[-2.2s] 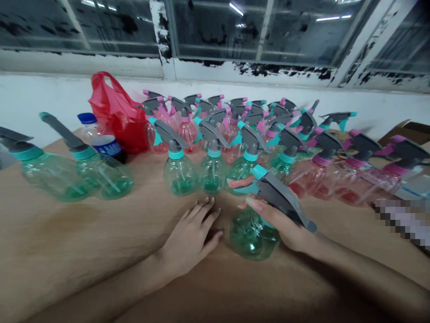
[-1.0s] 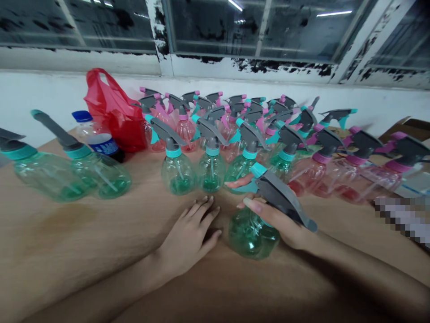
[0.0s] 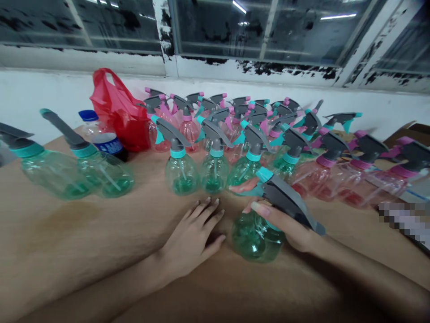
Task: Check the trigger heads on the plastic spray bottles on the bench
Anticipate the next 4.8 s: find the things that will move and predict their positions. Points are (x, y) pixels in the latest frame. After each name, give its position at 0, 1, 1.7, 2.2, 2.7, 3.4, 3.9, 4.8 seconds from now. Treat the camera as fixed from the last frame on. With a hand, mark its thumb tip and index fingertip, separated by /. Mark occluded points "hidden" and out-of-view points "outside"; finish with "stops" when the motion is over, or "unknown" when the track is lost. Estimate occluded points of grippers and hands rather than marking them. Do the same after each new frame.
left hand: (223, 237)/(224, 212) (223, 235)/(225, 212) (221, 233)/(224, 213) (221, 233)/(224, 212) (221, 233)/(225, 212) (221, 232)/(226, 212) (220, 232)/(225, 212) (227, 245)/(228, 211)
right hand: (254, 206)/(239, 196) (252, 207)/(239, 195) (255, 210)/(242, 196) (254, 207)/(248, 207) (251, 205)/(238, 194) (249, 205)/(240, 183) (249, 203)/(241, 192) (250, 207)/(242, 188)

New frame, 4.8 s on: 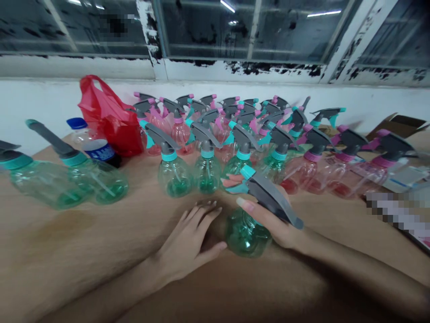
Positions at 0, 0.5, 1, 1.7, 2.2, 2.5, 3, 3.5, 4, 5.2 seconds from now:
green spray bottle with grey and teal trigger: (253, 218) (188, 241) (120, 229) (143, 178) (135, 175) (134, 170) stops
green spray bottle with grey and teal trigger: (172, 167) (172, 167) (172, 167) (172, 167) (172, 167) (168, 171) (172, 180) (211, 224) (236, 230) (239, 223)
left hand: (223, 243)/(222, 210) (200, 268)/(189, 224) unknown
right hand: (238, 205)/(230, 187) (148, 240)/(143, 217) (89, 258)/(118, 217) (123, 184)/(140, 166) (123, 184)/(138, 164) (153, 145)/(166, 136) (159, 157)/(171, 155) (205, 234)/(214, 201) (226, 238)/(222, 191) (220, 201)/(220, 203)

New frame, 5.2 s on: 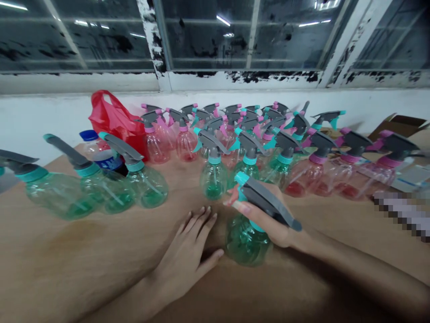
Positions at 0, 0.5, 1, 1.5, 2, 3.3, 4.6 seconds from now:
right hand: (233, 207)/(232, 208) (233, 209)/(225, 196) stops

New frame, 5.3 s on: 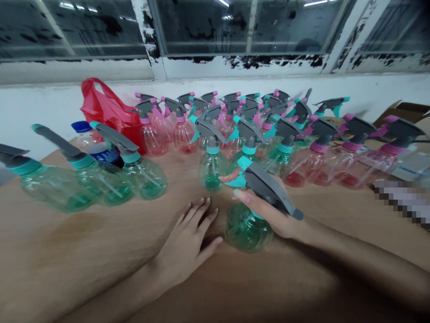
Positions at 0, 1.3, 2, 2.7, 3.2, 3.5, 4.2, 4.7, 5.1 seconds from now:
green spray bottle with grey and teal trigger: (253, 214) (253, 213) (253, 216) (205, 201) (177, 175) (175, 170) (176, 165) stops
left hand: (220, 239)/(218, 210) (220, 238)/(218, 211) (220, 238)/(216, 210) (179, 255)/(182, 226) (167, 259)/(171, 229) (173, 249)/(177, 223) (180, 235)/(183, 211) (181, 238)/(184, 216) (192, 233)/(194, 210)
right hand: (235, 195)/(229, 184) (237, 198)/(231, 185) (239, 213)/(237, 192) (191, 225)/(206, 188) (162, 189)/(181, 159) (160, 184)/(178, 155) (179, 186)/(182, 167) (210, 162)/(220, 150) (201, 171)/(219, 155)

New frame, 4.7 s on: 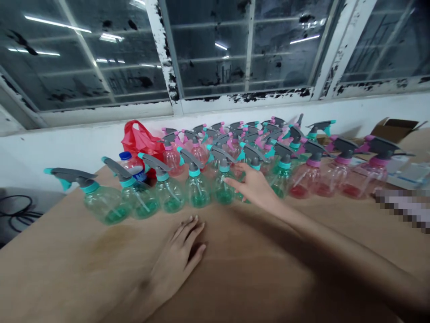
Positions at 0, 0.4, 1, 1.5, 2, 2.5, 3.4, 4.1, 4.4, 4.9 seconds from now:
green spray bottle with grey and teal trigger: (225, 178) (226, 182) (261, 228) (267, 227) (261, 207) stops
left hand: (203, 245)/(203, 225) (213, 238)/(213, 219) (265, 253)/(250, 210) (277, 264)/(260, 217) (247, 244)/(238, 213) (239, 237)/(235, 215) stops
right hand: (225, 178)/(232, 168) (218, 186)/(231, 172) (257, 233)/(258, 211) (252, 220)/(247, 199) (250, 201)/(246, 194) (250, 193)/(246, 186) (252, 194)/(244, 184) (251, 193)/(247, 187) (251, 189)/(253, 194) (249, 192)/(247, 187)

